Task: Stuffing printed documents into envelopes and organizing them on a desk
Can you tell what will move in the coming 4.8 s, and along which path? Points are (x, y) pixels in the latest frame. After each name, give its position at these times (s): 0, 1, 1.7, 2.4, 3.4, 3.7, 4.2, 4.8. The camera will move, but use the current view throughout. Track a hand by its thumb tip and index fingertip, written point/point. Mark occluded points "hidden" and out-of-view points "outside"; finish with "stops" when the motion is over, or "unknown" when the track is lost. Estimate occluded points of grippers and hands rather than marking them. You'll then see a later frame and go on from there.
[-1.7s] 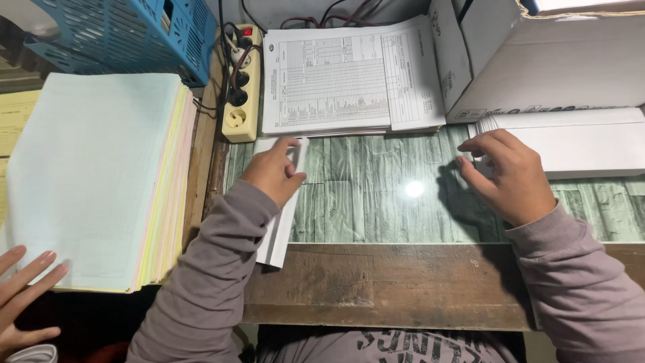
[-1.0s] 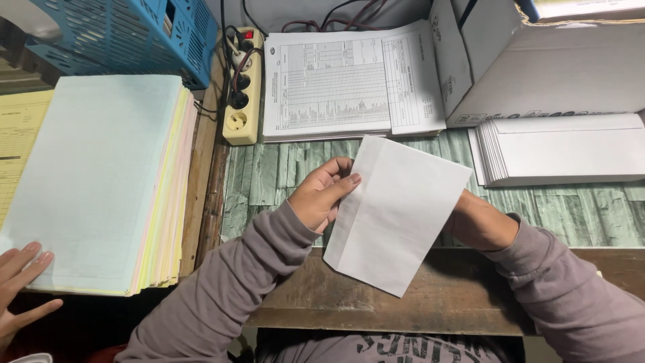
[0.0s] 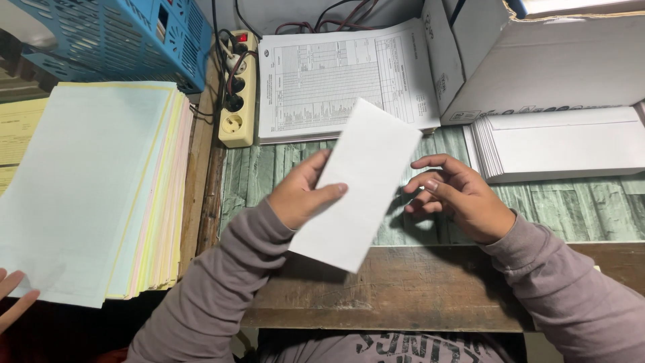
white envelope: (355, 186) (321, 206) (291, 212) (252, 206) stops
left hand: (346, 197)/(350, 160) (337, 225)/(335, 161) (314, 199)/(305, 164) (276, 172)/(254, 149) (389, 242)/(394, 234) (388, 240)/(393, 231) stops
right hand: (426, 181)/(415, 166) (419, 192)/(407, 174) (416, 197)/(403, 181) (417, 199)/(404, 183) (522, 185)/(522, 177) (526, 184)/(521, 169) (537, 155)/(537, 120) (544, 140)/(553, 119)

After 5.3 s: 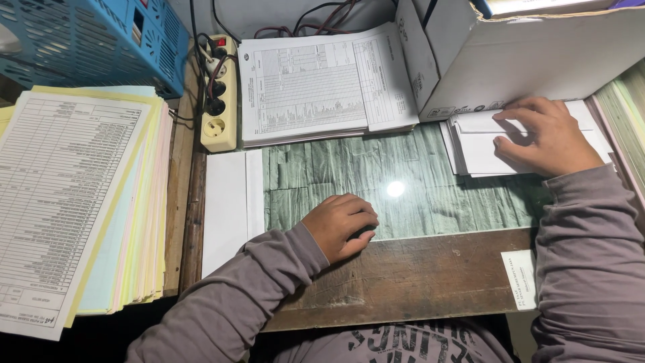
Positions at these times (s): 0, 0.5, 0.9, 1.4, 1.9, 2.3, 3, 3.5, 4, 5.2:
white envelope: (529, 139) (530, 137) (530, 146) (383, 181) (356, 192) (358, 191) (341, 182) (328, 185) (338, 193) (326, 179)
folded printed form with seal: hidden hidden hidden hidden hidden hidden (383, 182) (420, 82) (372, 87) (384, 80)
left hand: (370, 232)/(375, 226) (370, 233)/(375, 226) (370, 234)/(376, 227) (369, 213)/(357, 167) (376, 214)/(313, 140) (362, 210)/(310, 139) (358, 200)/(303, 136) (337, 195)/(298, 134) (344, 202)/(319, 142) (334, 176)/(289, 136)
right hand: (498, 142)/(497, 118) (502, 125)/(501, 118) (530, 103)/(523, 88) (434, 168)/(452, 142) (381, 201)/(373, 179) (384, 199)/(373, 186) (400, 182)/(403, 185) (454, 96)/(470, 81) (399, 94)/(383, 79) (374, 150)/(354, 167)

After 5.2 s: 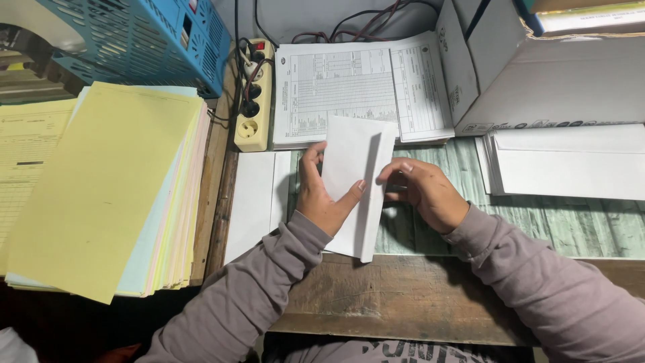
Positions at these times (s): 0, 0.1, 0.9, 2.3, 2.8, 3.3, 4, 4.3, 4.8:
white envelope: (355, 188) (354, 190) (263, 214) stops
left hand: (363, 185)/(322, 142) (367, 186)/(331, 147) (303, 207)/(270, 175) (259, 288)/(258, 313) unknown
right hand: (406, 162)/(384, 177) (398, 169)/(372, 172) (371, 217)/(349, 179) (411, 241)/(395, 206) (409, 237)/(393, 204) (406, 234)/(389, 204) (413, 240)/(394, 209) (415, 234)/(398, 210) (417, 230)/(400, 210)

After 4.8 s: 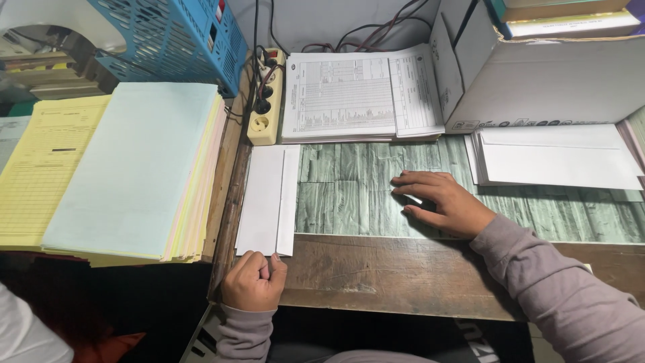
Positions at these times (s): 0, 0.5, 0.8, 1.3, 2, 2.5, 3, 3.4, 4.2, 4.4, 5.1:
right hand: (407, 210)/(392, 193) (409, 204)/(396, 187) (410, 207)/(396, 189) (409, 207)/(395, 191) (410, 209)/(397, 190) (410, 208)/(397, 191) (412, 216)/(398, 201) (415, 217)/(401, 203) (418, 214)/(403, 201) (410, 216)/(399, 203) (402, 225)/(396, 204)

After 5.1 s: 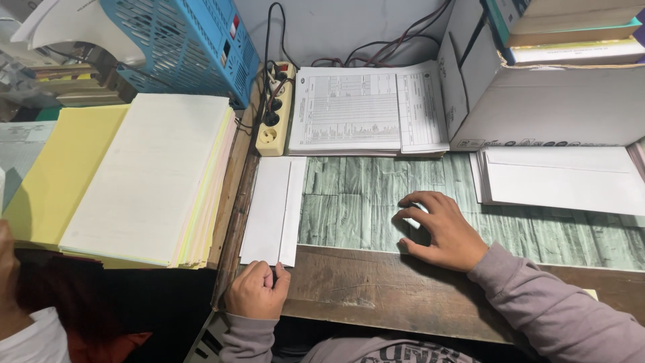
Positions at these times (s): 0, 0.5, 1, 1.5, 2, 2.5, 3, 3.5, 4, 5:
white envelope: (562, 178) (562, 178) (562, 178) (562, 178) (562, 178) (562, 178) (562, 178) (560, 179) (522, 178) (410, 206)
left hand: (277, 266)/(266, 292) (279, 264)/(266, 290) (369, 237)/(345, 243) (384, 231)/(360, 237) (386, 233)/(362, 239) (379, 229)/(360, 232) (304, 206)/(275, 170) (296, 194)/(272, 164) (375, 205)/(379, 181) (371, 193)/(372, 167)
right hand: (401, 243)/(397, 222) (397, 247)/(394, 226) (403, 249)/(396, 226) (411, 253)/(398, 233) (413, 258)/(399, 234) (426, 246)/(412, 232) (513, 189)/(512, 174) (531, 219)/(526, 177) (504, 186)/(493, 174) (425, 197)/(427, 183)

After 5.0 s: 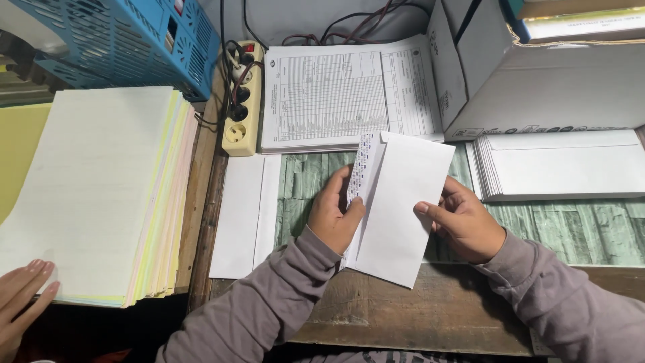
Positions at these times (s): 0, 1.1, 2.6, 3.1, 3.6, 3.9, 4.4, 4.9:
white envelope: (399, 209) (405, 215) (451, 192) (404, 217) (341, 175) (342, 169) (347, 173) (350, 176)
folded printed form with table: hidden hidden (360, 192) (355, 251) (394, 152) (405, 118) (409, 95) (413, 92)
left hand: (355, 200)/(354, 169) (381, 215)/(384, 208) (338, 181)/(350, 177) (369, 202)/(372, 205) (320, 167)/(309, 163) (308, 162)/(296, 161) (317, 165)/(304, 161) (319, 162)/(305, 158)
right hand: (417, 203)/(418, 186) (419, 190)/(414, 186) (475, 167)/(470, 160) (440, 198)/(430, 210) (434, 192)/(400, 171) (416, 139)/(418, 127) (406, 146)/(414, 114) (419, 147)/(420, 126)

